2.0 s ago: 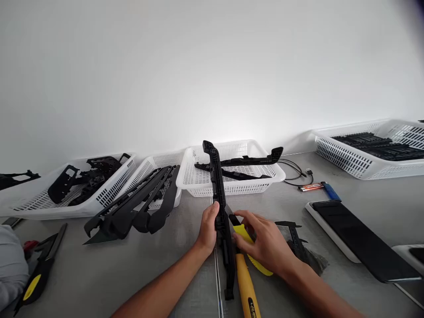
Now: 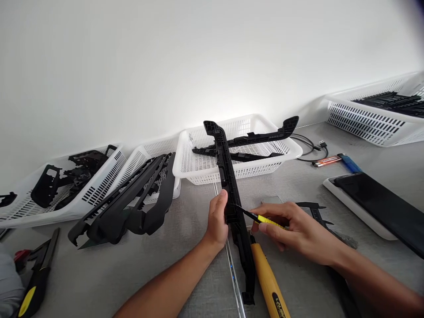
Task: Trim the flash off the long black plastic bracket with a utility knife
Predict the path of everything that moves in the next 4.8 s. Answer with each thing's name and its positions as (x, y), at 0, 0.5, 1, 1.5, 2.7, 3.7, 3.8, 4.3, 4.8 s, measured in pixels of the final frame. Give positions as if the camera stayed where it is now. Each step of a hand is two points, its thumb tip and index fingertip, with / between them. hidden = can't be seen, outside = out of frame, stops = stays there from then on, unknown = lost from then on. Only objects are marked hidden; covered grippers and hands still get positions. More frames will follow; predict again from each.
long black plastic bracket: (233, 203) (236, 209) (238, 208) (239, 207) (239, 207) (246, 202) (246, 202) (232, 182) (237, 181)
yellow utility knife: (265, 221) (266, 213) (267, 212) (265, 213) (267, 211) (272, 205) (272, 204) (269, 213) (269, 210)
left hand: (225, 187)/(224, 211) (227, 197)/(230, 204) (236, 198)/(234, 212) (239, 197)/(242, 209) (238, 196)/(233, 212) (257, 215)/(259, 194) (260, 216)/(261, 198) (236, 194)/(237, 181) (252, 202)/(248, 190)
right hand: (254, 226)/(242, 221) (255, 216)/(244, 215) (256, 213)/(247, 213) (255, 214)/(243, 208) (256, 210)/(247, 205) (261, 204)/(250, 197) (262, 204)/(251, 197) (260, 213)/(248, 208) (260, 209)/(250, 208)

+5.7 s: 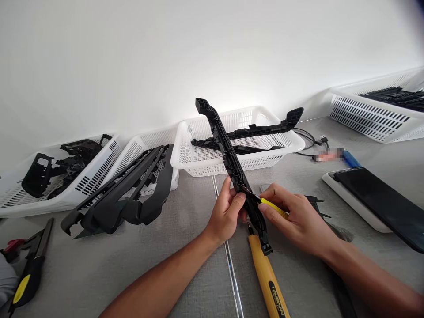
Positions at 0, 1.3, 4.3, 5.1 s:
long black plastic bracket: (235, 170) (229, 165) (221, 161) (231, 162)
yellow utility knife: (268, 204) (266, 208) (269, 225) (266, 222)
left hand: (248, 191)/(245, 178) (232, 183)/(234, 172) (219, 179)/(228, 181) (228, 179)/(238, 203)
right hand: (259, 203)/(263, 208) (258, 207)/(264, 212) (260, 230)/(267, 234) (259, 227)/(262, 226)

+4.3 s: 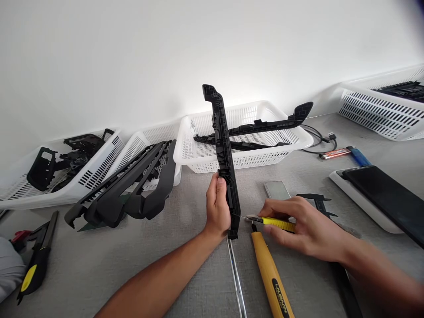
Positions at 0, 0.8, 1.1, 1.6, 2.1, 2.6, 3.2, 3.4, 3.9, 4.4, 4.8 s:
long black plastic bracket: (225, 157) (235, 158) (233, 159) (226, 160) (228, 159) (228, 161) (223, 163) (222, 168) (220, 166) stops
yellow utility knife: (273, 223) (270, 219) (272, 219) (273, 221) (275, 218) (272, 221) (263, 219) (261, 220) (257, 218) stops
left hand: (222, 175)/(232, 177) (232, 175)/(242, 200) (228, 175)/(239, 201) (229, 176)/(234, 197) (236, 176)/(233, 197) (235, 178)/(231, 197) (224, 223)/(231, 209) (236, 243)/(242, 223) (226, 233)/(231, 221) (208, 231)/(228, 221) (210, 232)/(232, 223)
right hand: (263, 227)/(271, 232) (263, 224)/(266, 224) (264, 224)/(269, 225) (265, 226)/(272, 227) (268, 224)/(273, 224) (262, 227)/(267, 226) (253, 220)/(236, 193) (250, 220)/(233, 195) (247, 221)/(232, 195) stops

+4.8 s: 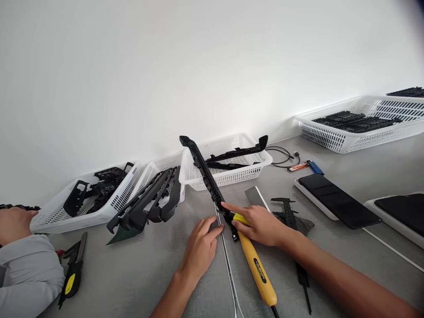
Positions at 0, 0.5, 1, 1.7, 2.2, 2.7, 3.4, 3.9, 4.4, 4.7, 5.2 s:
yellow utility knife: (240, 218) (240, 217) (242, 217) (246, 215) (248, 217) (249, 214) (246, 219) (247, 219) (247, 218) stops
left hand: (210, 233)/(226, 226) (223, 212)/(223, 205) (229, 218)/(225, 204) (221, 211)/(221, 200) (213, 201)/(214, 203) (213, 201)/(215, 205) (215, 202)/(217, 201) stops
right hand: (233, 221)/(222, 203) (234, 220)/(223, 203) (233, 221)/(229, 207) (234, 216)/(239, 219) (234, 216)/(245, 226) (236, 211)/(245, 222) (233, 217)/(241, 226) (233, 216)/(243, 225) (233, 217)/(242, 226) (233, 217)/(242, 225) (235, 215)/(247, 225)

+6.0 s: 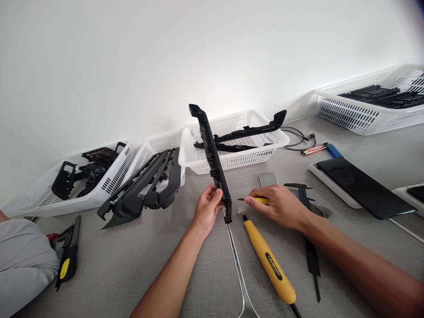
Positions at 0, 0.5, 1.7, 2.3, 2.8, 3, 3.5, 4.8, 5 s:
long black plastic bracket: (213, 159) (215, 160) (221, 168) (221, 169) (228, 180) (230, 180) (229, 181) stops
yellow utility knife: (258, 201) (259, 199) (262, 192) (263, 192) (257, 199) (257, 198) (258, 201) (264, 195) (263, 194)
left hand: (223, 189)/(224, 189) (224, 190)/(226, 188) (233, 195)/(238, 195) (233, 197)/(236, 194) (238, 201)/(242, 192) (239, 202)/(245, 196) (239, 202)/(244, 195) (234, 198)/(239, 190) (234, 198)/(239, 190)
right hand: (243, 198)/(256, 210) (245, 197)/(254, 207) (247, 190)/(262, 203) (247, 190)/(262, 203) (246, 197)/(249, 205) (245, 197)/(250, 206) (245, 200)/(249, 207) (249, 194)/(263, 205) (249, 194)/(258, 204)

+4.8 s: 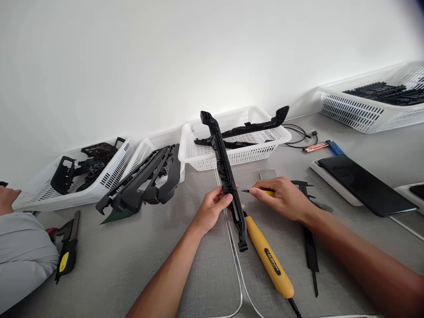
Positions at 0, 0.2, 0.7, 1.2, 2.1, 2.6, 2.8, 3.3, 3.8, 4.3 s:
long black plastic bracket: (227, 175) (226, 175) (228, 176) (225, 174) (219, 173) (220, 173) (220, 171) (223, 174) (219, 173) (217, 173)
yellow utility knife: (264, 192) (264, 191) (265, 190) (259, 195) (256, 193) (253, 197) (254, 195) (249, 197) (253, 200) (253, 201)
right hand: (249, 190)/(263, 202) (249, 190)/(258, 201) (250, 188)/(264, 200) (246, 193)/(263, 205) (242, 192)/(254, 205) (241, 192)/(255, 207) (241, 191)/(257, 207) (239, 195)/(250, 209) (242, 198)/(259, 212) (243, 199)/(259, 212)

